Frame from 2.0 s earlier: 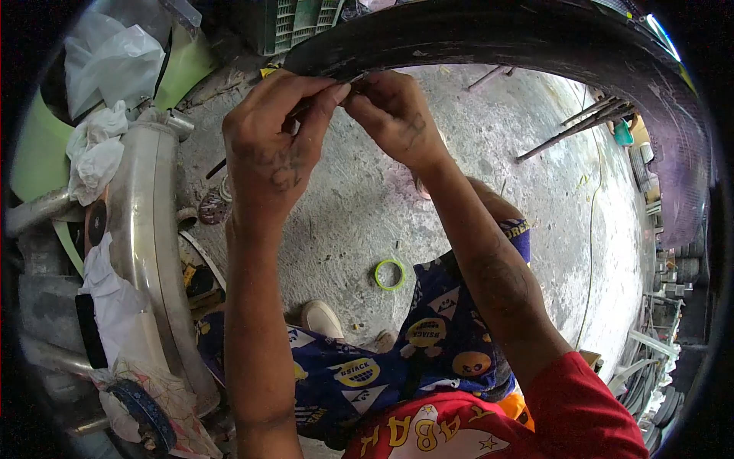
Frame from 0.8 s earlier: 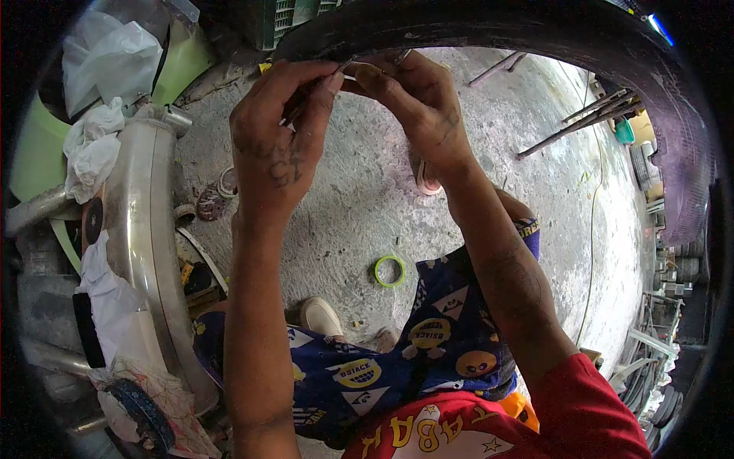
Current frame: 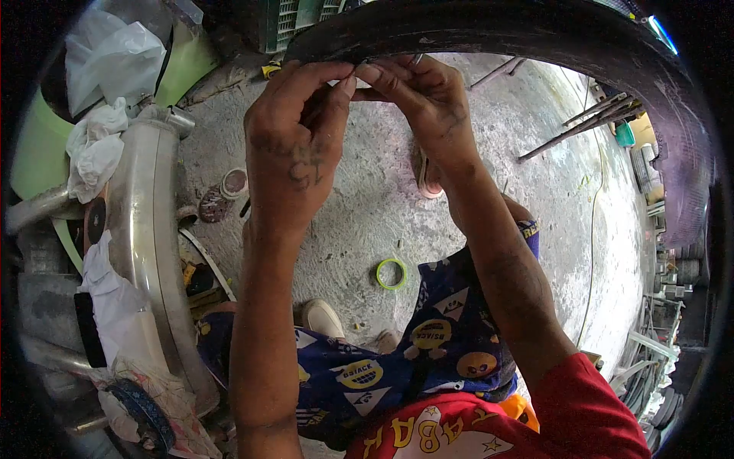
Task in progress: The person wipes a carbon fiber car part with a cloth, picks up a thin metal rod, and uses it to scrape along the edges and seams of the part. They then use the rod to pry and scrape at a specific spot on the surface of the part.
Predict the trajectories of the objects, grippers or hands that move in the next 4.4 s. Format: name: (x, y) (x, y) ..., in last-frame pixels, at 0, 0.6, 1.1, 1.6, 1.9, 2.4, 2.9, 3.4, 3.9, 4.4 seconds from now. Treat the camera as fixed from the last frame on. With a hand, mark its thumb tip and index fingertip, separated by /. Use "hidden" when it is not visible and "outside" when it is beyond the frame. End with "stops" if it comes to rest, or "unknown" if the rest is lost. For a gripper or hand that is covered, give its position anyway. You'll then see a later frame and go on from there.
thin metal rod tool with dark handle: (307, 120) (316, 119) (317, 118) (313, 115) (311, 112) (294, 106) (281, 98) (265, 96) (274, 104) (302, 105)
left hand: (346, 84)/(346, 73) (352, 78)/(348, 76) (351, 74)/(351, 72) (350, 70)/(351, 67) (350, 72)/(348, 67) (352, 62)/(341, 61) (342, 58)/(331, 53) (334, 70)/(320, 60) (333, 70)/(323, 61) (357, 72)/(348, 59)
right hand: (375, 72)/(364, 68) (374, 68)/(370, 74) (375, 63)/(360, 61) (373, 58)/(357, 53) (374, 61)/(358, 54) (375, 61)/(354, 50) (377, 59)/(355, 49) (374, 65)/(358, 55) (381, 68)/(361, 50) (380, 65)/(359, 57)

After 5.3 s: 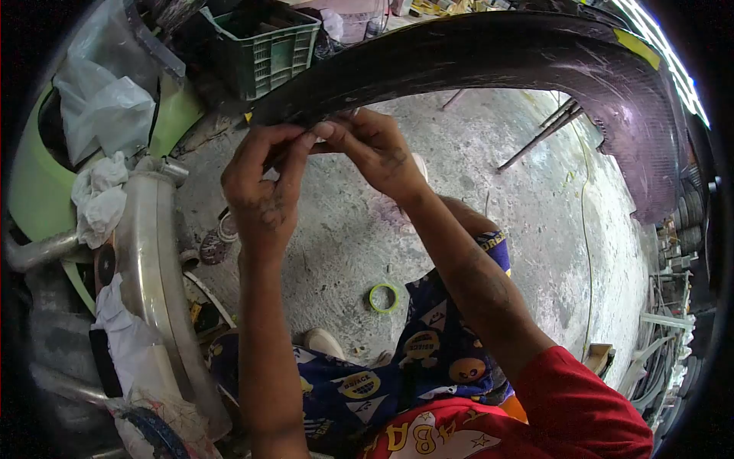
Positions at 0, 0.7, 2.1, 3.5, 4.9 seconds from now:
thin metal rod tool with dark handle: (271, 172) (270, 167) hidden hidden (598, 240)
left hand: (304, 135)/(298, 130) (307, 134)/(299, 130) (294, 141)/(288, 141) (591, 314)/(593, 272) (605, 337)/(593, 226)
right hand: (325, 126)/(310, 122) (329, 122)/(312, 122) (351, 120)/(336, 131) (531, 163)/(526, 110) (597, 229)/(588, 224)

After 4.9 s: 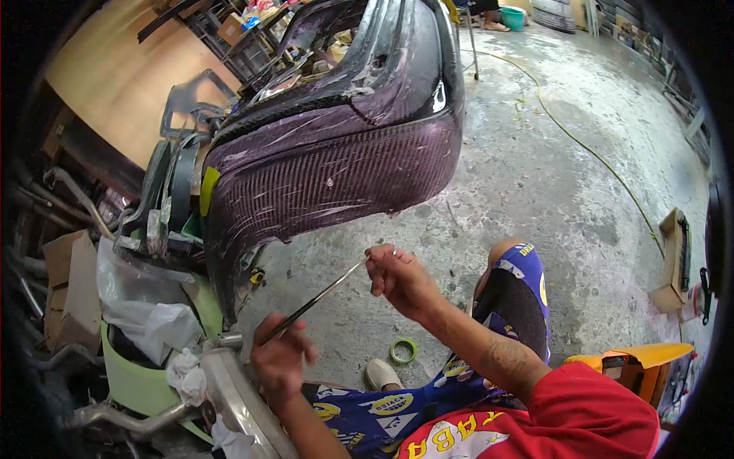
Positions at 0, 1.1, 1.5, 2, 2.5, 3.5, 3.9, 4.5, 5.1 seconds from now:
thin metal rod tool with dark handle: (312, 302) (288, 305) (325, 346) (306, 302) (308, 271) (299, 273) (299, 275) (311, 270) (313, 260)
left hand: (284, 380)/(276, 312) (300, 290)/(284, 263) (332, 341)/(316, 311) (305, 298)/(309, 287) (319, 246)/(322, 232) (314, 242)/(315, 230) (314, 242)/(313, 234) (319, 239)/(319, 227) (320, 234)/(328, 223)
right hand: (381, 251)/(370, 255) (359, 232)/(350, 219) (335, 247)/(326, 229) (336, 242)/(326, 226) (339, 227)/(330, 218) (337, 229)/(332, 218) (338, 228)/(331, 216) (349, 209)/(335, 219) (353, 206)/(341, 206)

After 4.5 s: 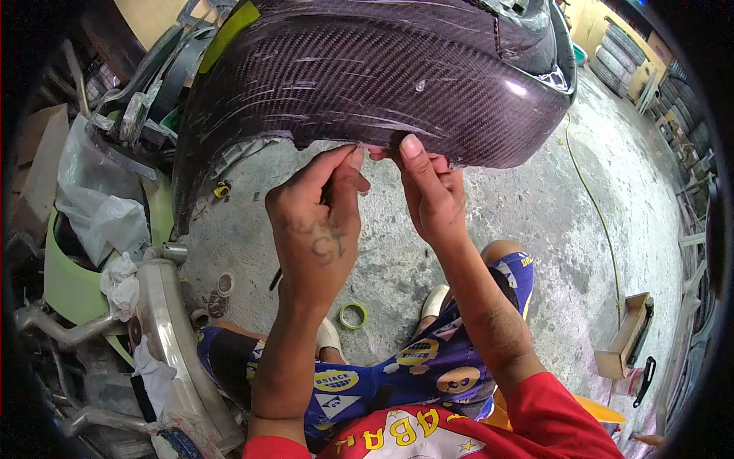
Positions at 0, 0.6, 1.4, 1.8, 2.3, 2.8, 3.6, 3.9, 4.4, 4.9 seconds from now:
thin metal rod tool with dark handle: (326, 197) (333, 184) (328, 190) (321, 186) (315, 191) (317, 190) (323, 213) (337, 193) (350, 164) (350, 164)
left hand: (356, 157)/(359, 143) (361, 151)/(371, 143) (368, 150)/(370, 149) (360, 156)/(353, 141) (354, 157)/(354, 139) (363, 163)/(362, 142) (356, 188)/(357, 172) (373, 163)/(374, 142) (389, 121)/(384, 109) (393, 120)/(384, 108)
right hand: (410, 136)/(379, 143) (417, 135)/(393, 130) (419, 133)/(396, 123) (417, 135)/(394, 130) (418, 138)/(394, 119) (414, 136)/(395, 128) (386, 153)/(386, 139) (391, 149)/(389, 132) (439, 125)/(429, 97) (439, 127)/(428, 95)

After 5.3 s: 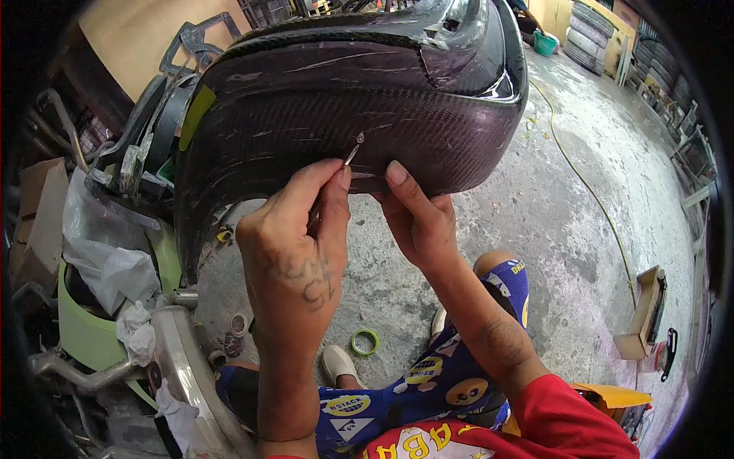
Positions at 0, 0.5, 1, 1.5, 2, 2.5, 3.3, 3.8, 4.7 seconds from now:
thin metal rod tool with dark handle: (314, 218) (316, 217) (316, 218) (319, 243) (310, 240) (350, 160) (377, 138) (383, 135) (333, 212)
left hand: (340, 177)/(337, 169) (344, 175)/(338, 170) (344, 172)/(338, 165) (347, 208)/(342, 196) (343, 213)/(340, 192) (374, 132)/(386, 106) (394, 123)/(394, 102) (400, 118)/(401, 101) (371, 177)/(365, 165)
right hand: (389, 166)/(382, 135) (396, 161)/(375, 150) (396, 162)/(377, 144) (392, 178)/(379, 149) (396, 179)/(376, 157) (466, 159)/(429, 120) (441, 147)/(412, 130) (446, 147)/(415, 129) (429, 166)/(410, 138)

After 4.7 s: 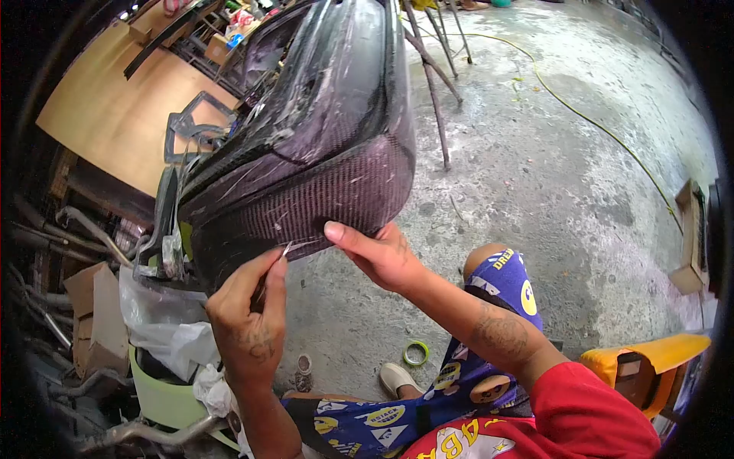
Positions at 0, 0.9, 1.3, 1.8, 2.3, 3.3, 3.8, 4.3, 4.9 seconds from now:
thin metal rod tool with dark handle: (260, 291) (280, 341) (292, 327) (262, 317) (261, 337) (258, 331) (264, 320) (264, 310) (264, 309)
left hand: (277, 260)/(275, 251) (292, 325)/(290, 314) (302, 311)/(302, 298) (262, 304)/(264, 293) (264, 324)/(267, 315) (259, 331)/(261, 326) (262, 314)/(263, 310) (263, 311)/(267, 305) (261, 310)/(268, 305)
right hand: (329, 227)/(319, 204) (347, 274)/(330, 259) (355, 262)/(344, 247) (330, 283)/(317, 267) (279, 307)/(274, 304) (274, 282)/(272, 280) (254, 290)/(261, 289) (249, 289)/(249, 278) (247, 291)/(248, 279)

